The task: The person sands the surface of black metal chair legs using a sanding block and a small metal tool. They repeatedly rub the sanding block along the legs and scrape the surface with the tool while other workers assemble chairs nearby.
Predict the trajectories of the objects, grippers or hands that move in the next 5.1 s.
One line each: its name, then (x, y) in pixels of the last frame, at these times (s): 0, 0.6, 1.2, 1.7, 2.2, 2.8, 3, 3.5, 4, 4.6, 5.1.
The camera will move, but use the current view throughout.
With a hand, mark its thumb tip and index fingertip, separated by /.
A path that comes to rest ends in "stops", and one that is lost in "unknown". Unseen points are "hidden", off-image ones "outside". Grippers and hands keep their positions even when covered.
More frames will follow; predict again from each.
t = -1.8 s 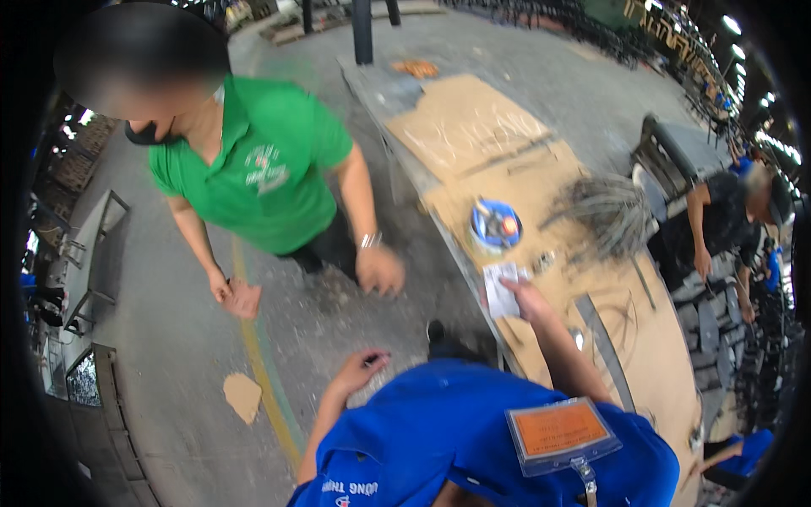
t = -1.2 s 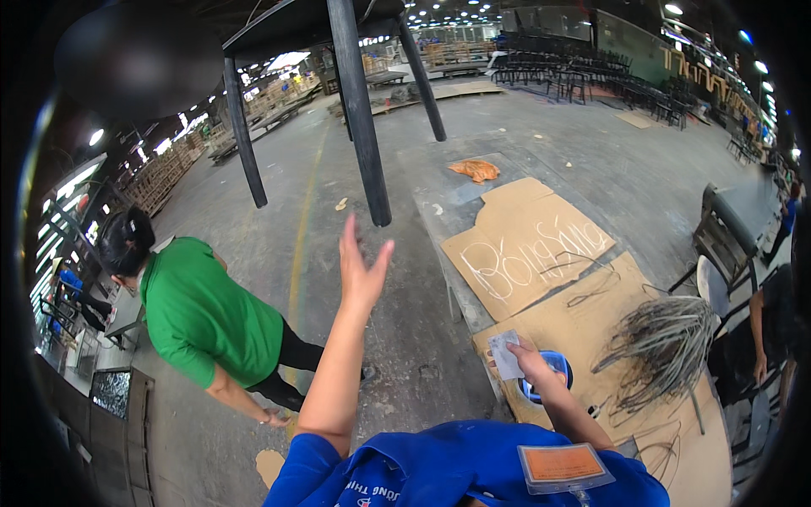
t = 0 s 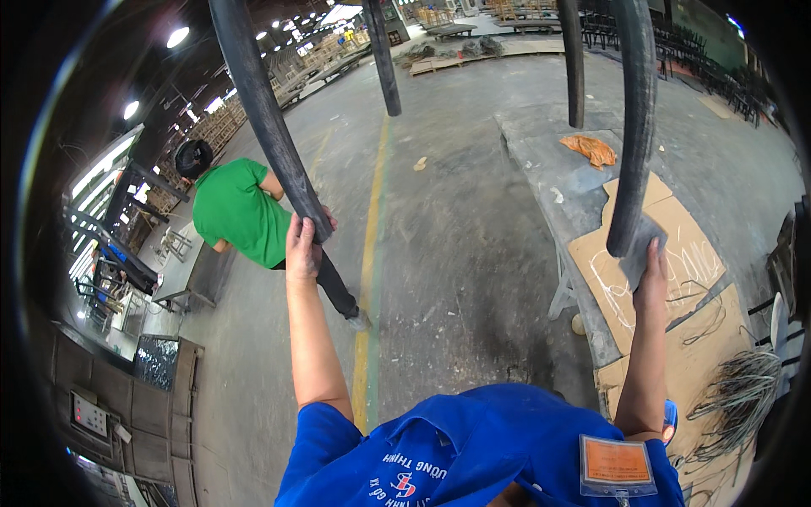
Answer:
gray sandpaper piece: (641, 250) (396, 126) (423, 198) (465, 208) (493, 226) (506, 196) (511, 186) (521, 162) (503, 140) (455, 304) (591, 133)
black chair: (437, 51) (478, 34) (436, 38) (422, 0) outside outside outside outside (427, 26) (401, 15) (338, 69)
left hand: (308, 218)/(316, 199) (389, 195)/(402, 181) (415, 204)/(421, 188) (452, 205)/(442, 173) (483, 209)/(474, 174) (497, 207)/(499, 171) (494, 203)/(495, 169) (493, 201)/(485, 169) (479, 202)/(469, 178) (435, 208)/(431, 185) (299, 248)/(353, 244)
right hand: (660, 240)/(646, 231) (400, 154)/(415, 115) (402, 203)/(424, 148) (450, 212)/(472, 163) (478, 229)/(498, 179) (510, 199)/(529, 161) (498, 219)/(520, 175) (501, 192)/(516, 156) (495, 186)/(501, 149) (464, 306)/(460, 283) (591, 125)/(589, 118)

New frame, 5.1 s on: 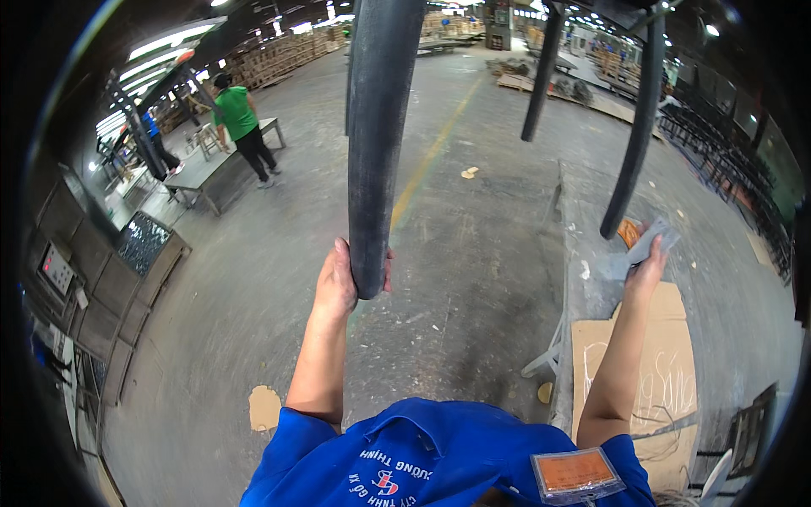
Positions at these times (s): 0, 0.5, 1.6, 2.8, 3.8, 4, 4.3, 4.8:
gray sandpaper piece: (651, 242) (636, 239) (494, 306) (578, 250) hidden hidden hidden hidden
black chair: (463, 70) (474, 37) (490, 47) outside outside outside outside (531, 49)
left hand: (331, 239)/(387, 252) (286, 215)/(286, 206) (458, 214)/(479, 216) (348, 221)/(329, 207) (400, 200)/(390, 197) (399, 187)/(389, 185) (391, 179)/(385, 183) (455, 354)/(457, 349)
right hand: (655, 236)/(656, 226) (626, 233)/(620, 214) (487, 324)/(487, 292) (556, 258)/(573, 229) (545, 411)/(550, 407) (542, 420)/(549, 413) (529, 429)/(535, 426) (461, 474)/(461, 480)

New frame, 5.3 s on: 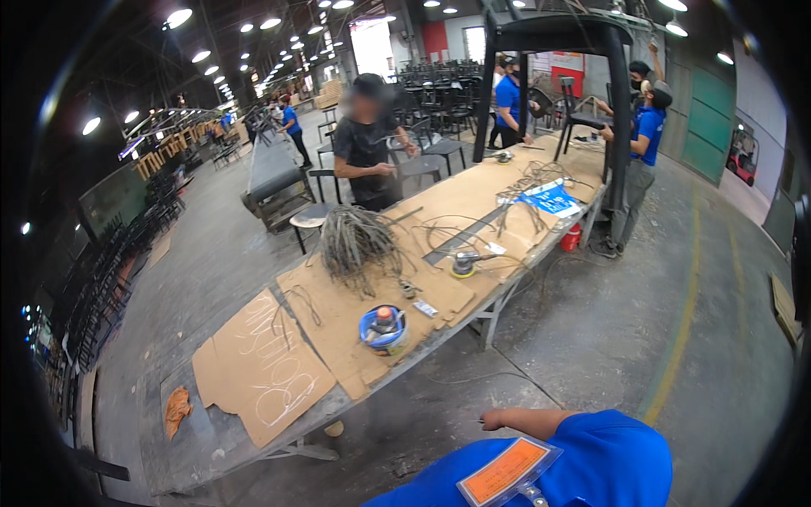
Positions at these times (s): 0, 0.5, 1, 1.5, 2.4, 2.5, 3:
gray sandpaper piece: hidden hidden hidden (613, 401) (626, 282) (621, 245) (600, 174)
black chair: (558, 63) (558, 63) (558, 63) (539, 53) (494, 65) (495, 63) (494, 51)
left hand: (355, 492)/(350, 495) (458, 415)/(454, 417) (586, 248)/(572, 226) (569, 217)/(560, 203) (519, 224)/(508, 221) (522, 226)/(510, 222) (491, 227)/(479, 227)
right hand: (484, 429)/(482, 421) (577, 419)/(580, 417) (608, 459)/(610, 465) (606, 405)/(609, 406) (625, 286)/(623, 286) (619, 249)/(615, 247) (595, 178)/(593, 161)

